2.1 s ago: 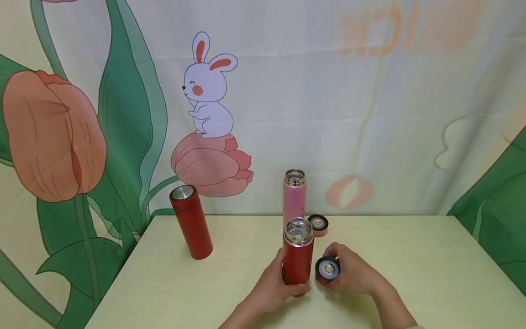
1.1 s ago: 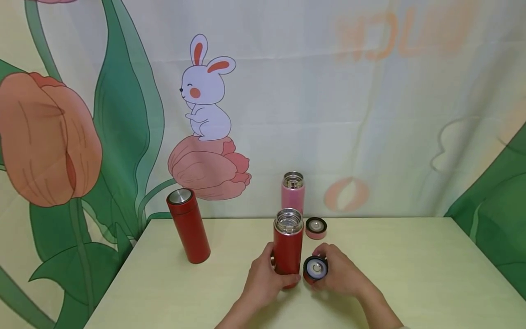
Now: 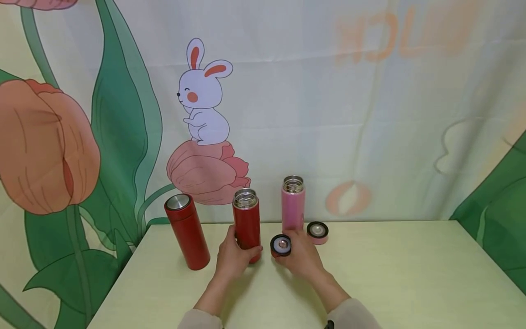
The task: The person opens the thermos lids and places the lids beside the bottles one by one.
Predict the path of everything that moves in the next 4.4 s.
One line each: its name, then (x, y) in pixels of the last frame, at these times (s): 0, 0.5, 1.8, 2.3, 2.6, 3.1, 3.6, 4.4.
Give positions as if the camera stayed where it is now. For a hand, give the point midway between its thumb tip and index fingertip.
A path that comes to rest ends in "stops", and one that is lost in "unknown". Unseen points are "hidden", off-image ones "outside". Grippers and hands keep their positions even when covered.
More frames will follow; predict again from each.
red thermos bottle: (247, 227) (241, 218) (232, 208) stops
red thermos lid: (281, 246) (269, 240) (257, 231) stops
left hand: (247, 227) (241, 221) (235, 215) (230, 222) (231, 231) (224, 246) (203, 253) (191, 235)
right hand: (271, 236) (261, 231) (254, 225) (255, 230) (254, 235) (237, 236) (221, 242) (211, 244)

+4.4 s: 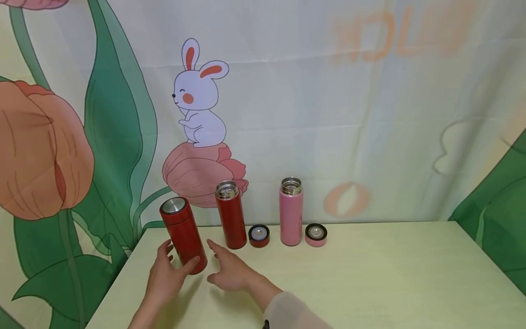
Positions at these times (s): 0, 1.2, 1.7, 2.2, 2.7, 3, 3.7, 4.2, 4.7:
red thermos bottle: (187, 242) (188, 243) (195, 248) (205, 251) (221, 254) (233, 256) (272, 264) (292, 273) (297, 279)
red thermos lid: (174, 208) (177, 210) (183, 212) (195, 215) (211, 217) (224, 219) (269, 224) (292, 233) (297, 242)
left hand: (187, 238) (193, 236) (199, 240) (209, 242) (223, 244) (235, 246) (268, 253) (287, 260) (292, 264)
right hand: (208, 248) (206, 248) (210, 245) (218, 246) (229, 247) (239, 248) (269, 256) (286, 264) (289, 269)

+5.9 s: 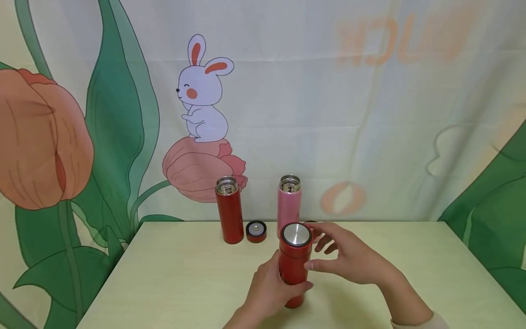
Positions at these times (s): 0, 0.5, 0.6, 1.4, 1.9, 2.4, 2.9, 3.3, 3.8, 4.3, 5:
right hand: (294, 236) (284, 232) (283, 233) (283, 239) (283, 241) (282, 240) (280, 235) (281, 238) (282, 238) (281, 237) (282, 231)

